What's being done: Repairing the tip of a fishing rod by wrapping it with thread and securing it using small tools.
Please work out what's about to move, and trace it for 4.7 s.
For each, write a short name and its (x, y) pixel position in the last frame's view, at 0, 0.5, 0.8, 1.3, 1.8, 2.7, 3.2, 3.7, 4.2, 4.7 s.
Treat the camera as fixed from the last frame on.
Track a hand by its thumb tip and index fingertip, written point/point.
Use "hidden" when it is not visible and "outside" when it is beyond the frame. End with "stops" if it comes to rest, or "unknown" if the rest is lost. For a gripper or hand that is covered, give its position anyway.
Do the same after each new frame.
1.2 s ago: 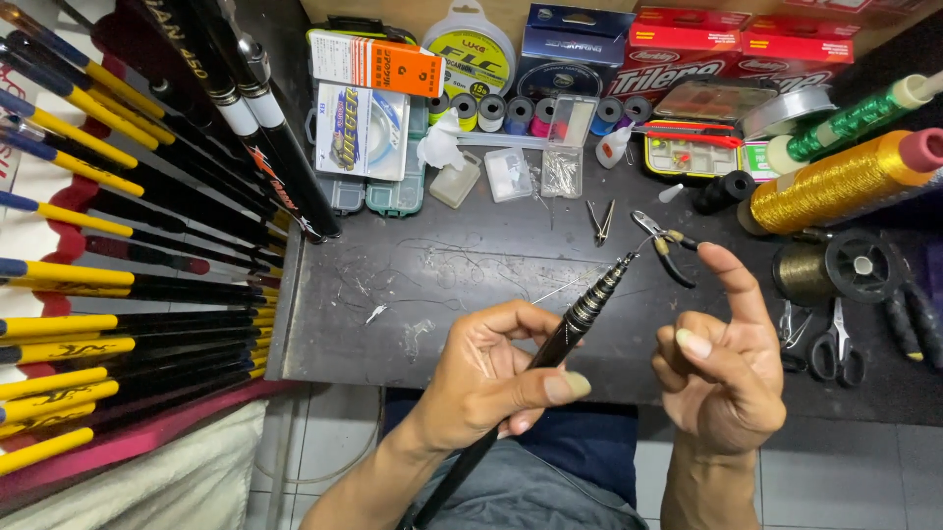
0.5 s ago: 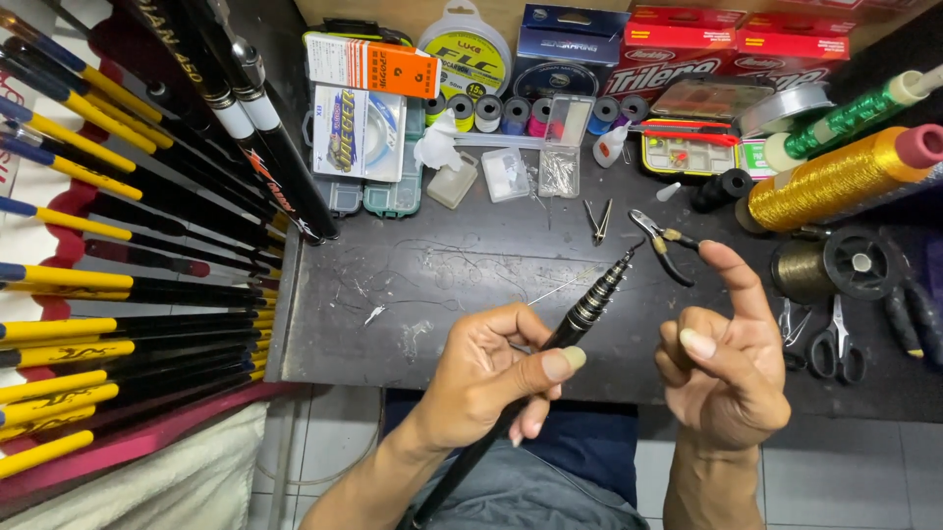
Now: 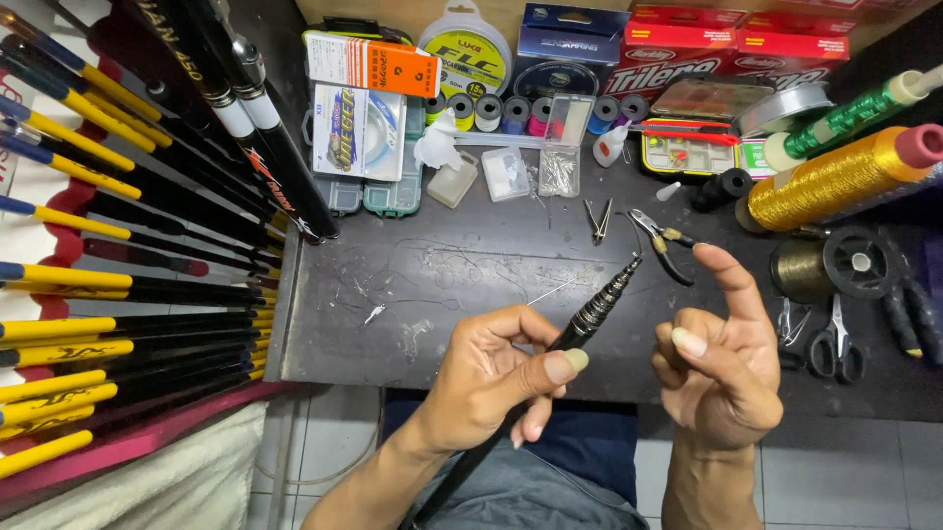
black telescopic fishing rod: (558, 347) (563, 354) (565, 352) (565, 337) (560, 341) (538, 340) (554, 352) (564, 362) (578, 363) (580, 360)
metal nail clipper: (598, 222) (598, 222) (598, 222) (598, 222) (598, 222) (598, 222) (600, 214) (722, 284) (653, 392) (645, 392)
left hand: (572, 363)/(558, 363) (571, 345)/(598, 362) (603, 365)/(600, 329) (603, 340)/(594, 331) (617, 324)/(613, 322) (596, 322)/(587, 330) (610, 335)/(592, 351) (617, 343)/(601, 350) (609, 349)/(608, 332) (611, 348)/(610, 331)
right hand: (688, 335)/(699, 246) (678, 330)/(692, 247) (674, 330)/(687, 249) (666, 325)/(677, 251) (661, 322)/(670, 256) (840, 275)/(819, 276) (582, 218)/(609, 211) (741, 279)/(724, 303) (637, 427)/(705, 403) (632, 422)/(695, 404)

